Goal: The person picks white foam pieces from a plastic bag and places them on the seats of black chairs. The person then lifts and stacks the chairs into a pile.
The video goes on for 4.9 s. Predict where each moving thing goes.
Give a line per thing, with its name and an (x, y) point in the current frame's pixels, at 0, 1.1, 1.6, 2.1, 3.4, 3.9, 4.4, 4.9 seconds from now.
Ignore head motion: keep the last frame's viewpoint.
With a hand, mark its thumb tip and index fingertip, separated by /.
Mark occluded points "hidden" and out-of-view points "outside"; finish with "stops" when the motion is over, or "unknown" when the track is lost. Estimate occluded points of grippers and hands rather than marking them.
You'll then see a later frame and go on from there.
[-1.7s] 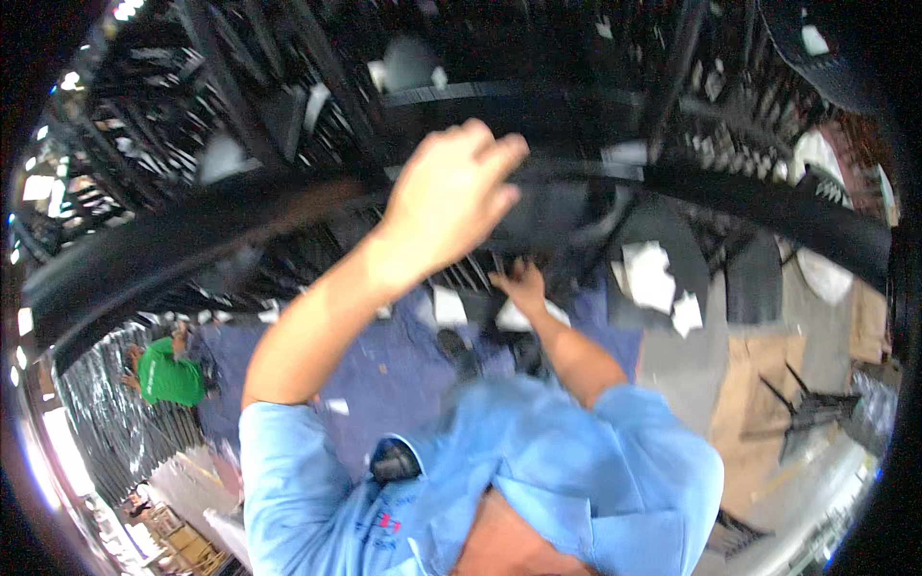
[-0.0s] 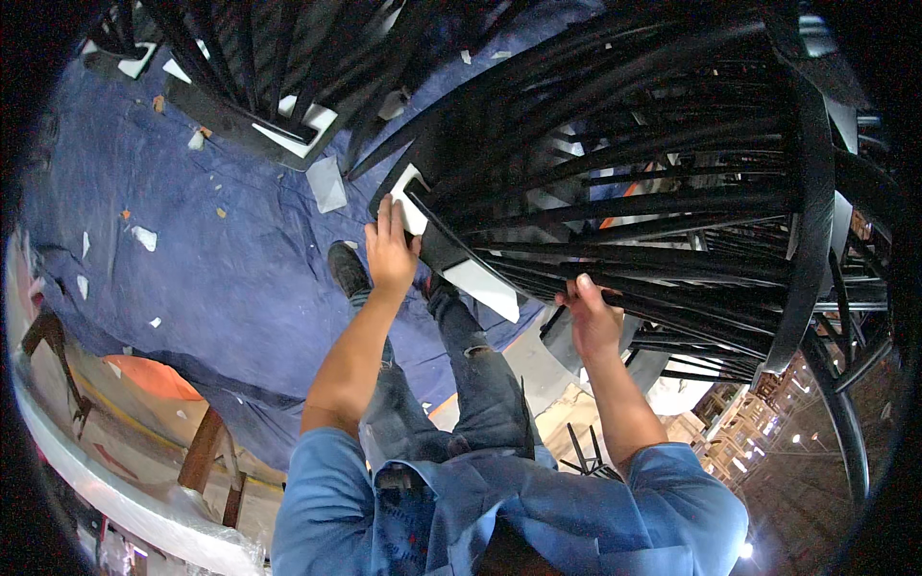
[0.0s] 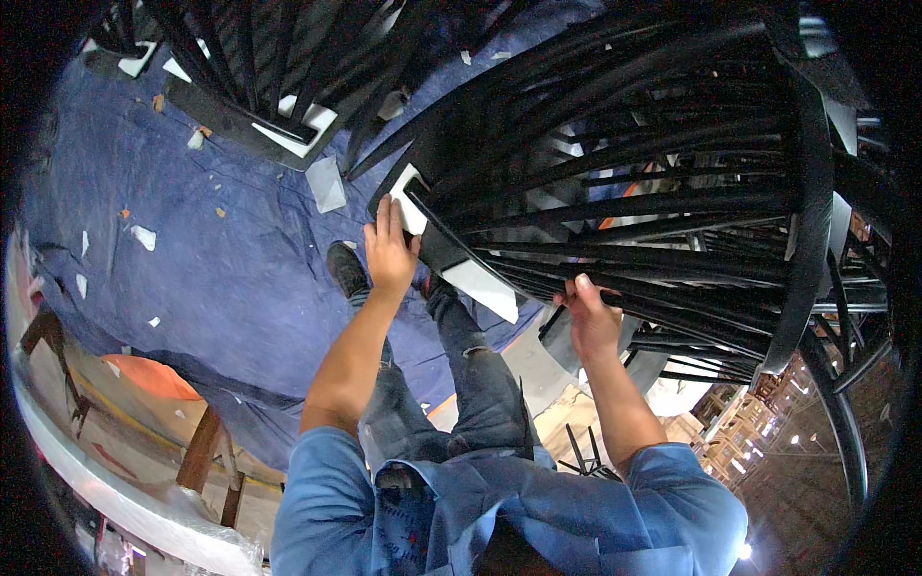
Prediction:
black spindle-back chair: (706, 216) (713, 224) (709, 221) (731, 205) (711, 244) (717, 250) (720, 282) (711, 271)
left hand: (413, 239)/(396, 201) (474, 287)/(478, 270) (456, 262)/(451, 236) (426, 220)/(397, 186) (791, 213)/(753, 81) (777, 195)/(765, 86) (787, 211)/(774, 88) (778, 210)/(763, 90)
right hand: (580, 278)/(584, 268) (576, 273)/(582, 261) (574, 271)/(580, 259) (575, 271)/(577, 264) (764, 303)/(743, 281) (761, 276)/(757, 256) (768, 299)/(767, 273) (759, 290)/(755, 268)

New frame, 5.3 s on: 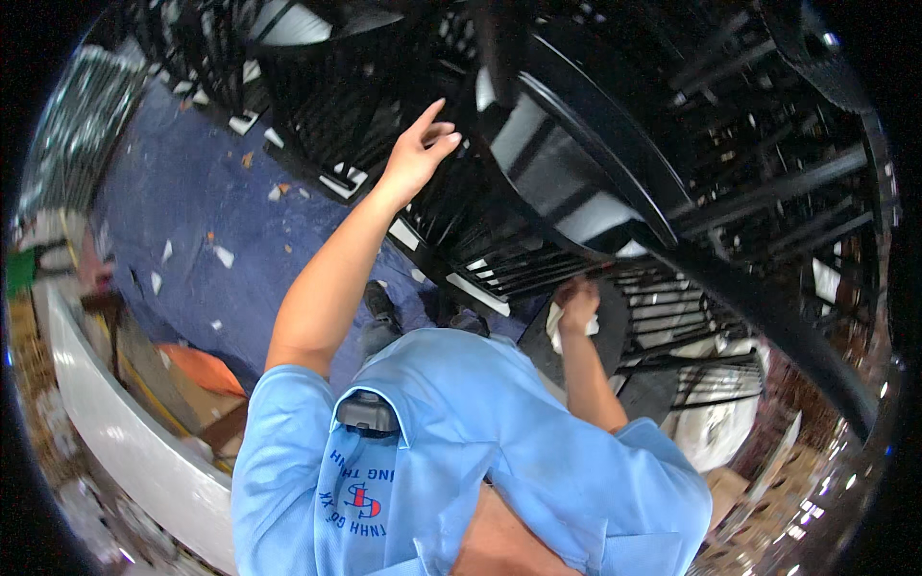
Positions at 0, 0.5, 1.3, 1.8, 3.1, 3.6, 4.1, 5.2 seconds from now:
black spindle-back chair: (555, 194) (555, 194) (585, 160) (603, 165) (622, 172) (602, 174) (614, 179) (625, 192)
left hand: (457, 136)/(443, 105) (400, 260)/(393, 249) (409, 245)/(401, 227) (407, 243)/(400, 227) (407, 239)/(400, 225) (408, 239)/(399, 225) (406, 232)/(399, 229) (404, 235)/(393, 219)
right hand: (580, 273)/(573, 278) (479, 260)/(508, 254) (489, 256)/(481, 265) (488, 263)/(486, 269) (494, 263)/(484, 279) (493, 247)/(475, 268) (499, 249)/(487, 253) (506, 323)/(508, 330)

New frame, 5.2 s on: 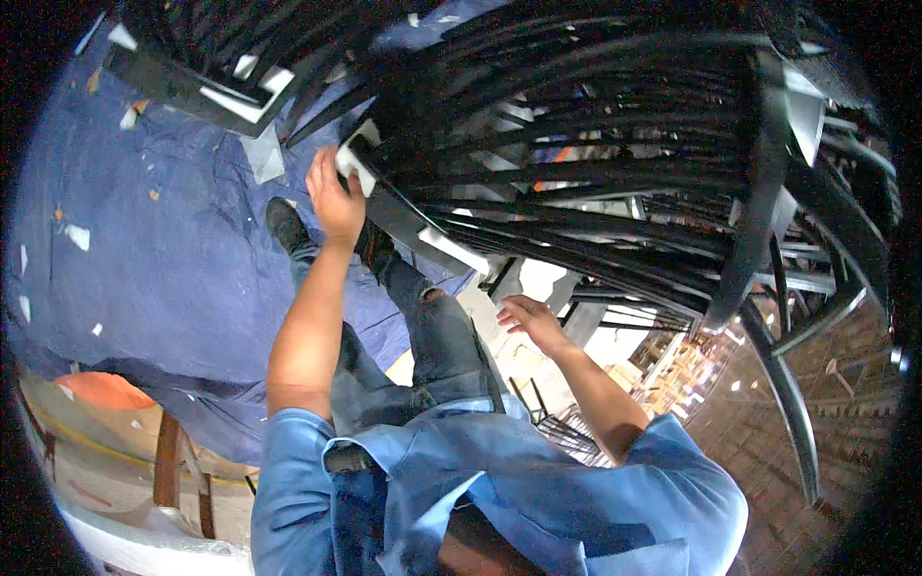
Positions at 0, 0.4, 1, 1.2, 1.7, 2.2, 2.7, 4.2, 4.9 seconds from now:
black spindle-back chair: (684, 187) (657, 200) (641, 168) (650, 171) (606, 181) (563, 139) (562, 118) (664, 211) (772, 256)
white foam piece: (356, 163) (362, 144) (358, 161) (358, 161) (358, 161) (358, 161) (358, 161) (358, 161) hidden
white foam piece: hidden hidden hidden hidden hidden hidden hidden (538, 355) outside
left hand: (352, 171)/(335, 146) (361, 164)/(352, 131) (373, 161)/(355, 132) (374, 160)/(356, 131) (400, 225)/(398, 214) (495, 275)/(493, 235) (485, 259)/(476, 224) (417, 270)/(415, 259) outside
right hand: (508, 303)/(501, 303) (469, 260)/(468, 252) (461, 255)/(466, 243) (469, 257)/(476, 245) (460, 256)/(469, 247) (456, 243)/(461, 232) (458, 244)/(459, 234) (556, 333)/(552, 327) unknown

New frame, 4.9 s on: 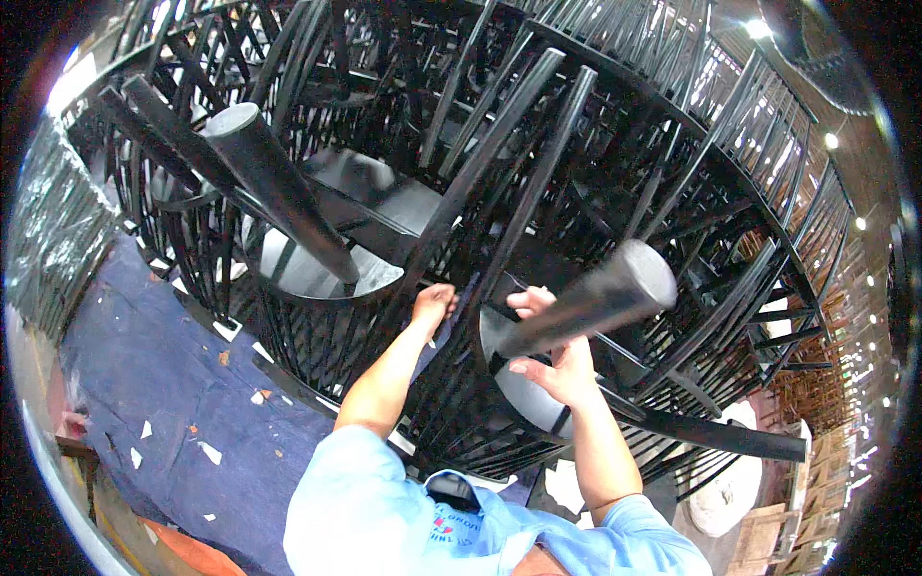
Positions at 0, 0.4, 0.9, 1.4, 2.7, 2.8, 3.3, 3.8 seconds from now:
black spindle-back chair: (526, 382) (514, 353) (515, 349) (511, 351) hidden hidden hidden hidden
white foam piece: (439, 333) (504, 248) (512, 251) (506, 251) hidden hidden hidden hidden
left hand: (451, 290)/(456, 291) (510, 256)/(510, 267) (513, 260)/(514, 263) (505, 256)/(503, 261) (332, 525)/(329, 526) (319, 563)/(319, 563) outside unknown
right hand: (507, 373)/(529, 297) (505, 358)/(511, 334) (514, 348)/(522, 337) (511, 351)/(521, 340) (397, 436)/(356, 457) (336, 465)/(315, 489) outside outside

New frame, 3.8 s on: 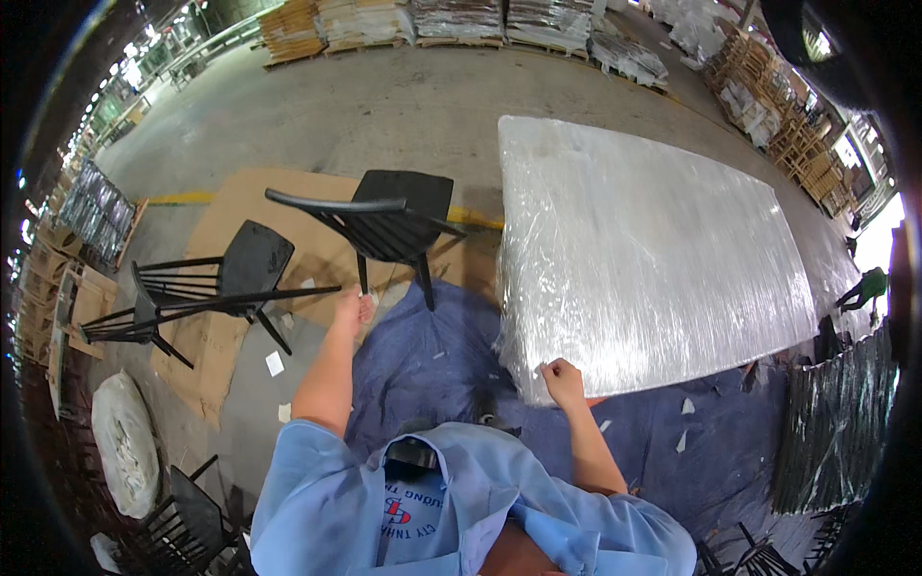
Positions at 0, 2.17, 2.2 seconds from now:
black spindle-back chair: (395, 223) (363, 297) (363, 297)
left hand: (358, 282)/(365, 290) (353, 404)/(358, 411) (360, 398)/(364, 406)
right hand: (544, 364)/(549, 370) (377, 221)/(390, 207) (377, 221)/(390, 206)

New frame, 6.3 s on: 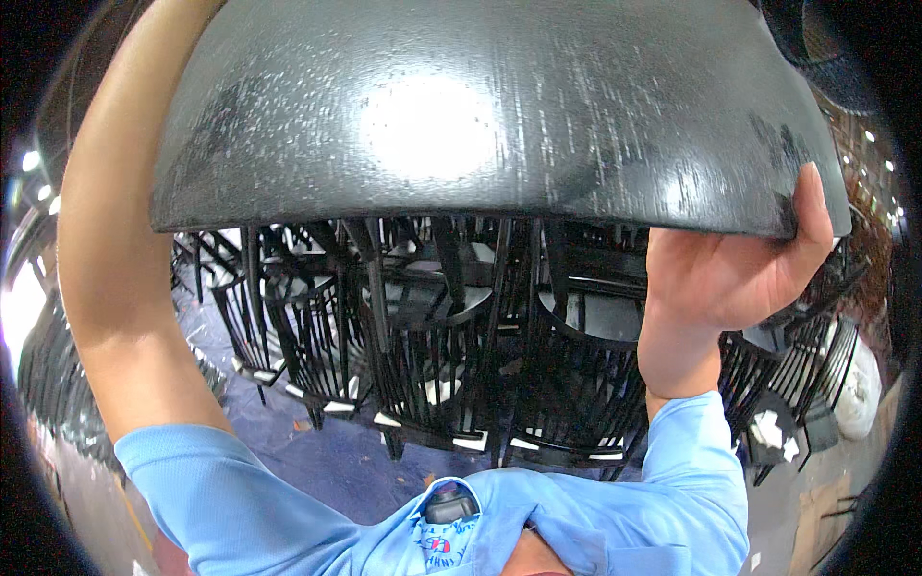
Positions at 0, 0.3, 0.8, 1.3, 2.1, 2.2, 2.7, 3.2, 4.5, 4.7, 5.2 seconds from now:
black spindle-back chair: (475, 101) (439, 97) (441, 120) (469, 142) (472, 145) (474, 145) (485, 145) (485, 160) (463, 161) (473, 151) (480, 165)
right hand: (819, 196)/(793, 103) (699, 144)/(634, 47) (536, 111)/(520, 94) (549, 143)/(538, 134) (536, 132)/(525, 131) (532, 130)/(524, 131) (528, 128)/(517, 131) (541, 153)/(527, 148) (547, 147)/(535, 140) (566, 145)/(549, 139) (572, 154)/(562, 147)

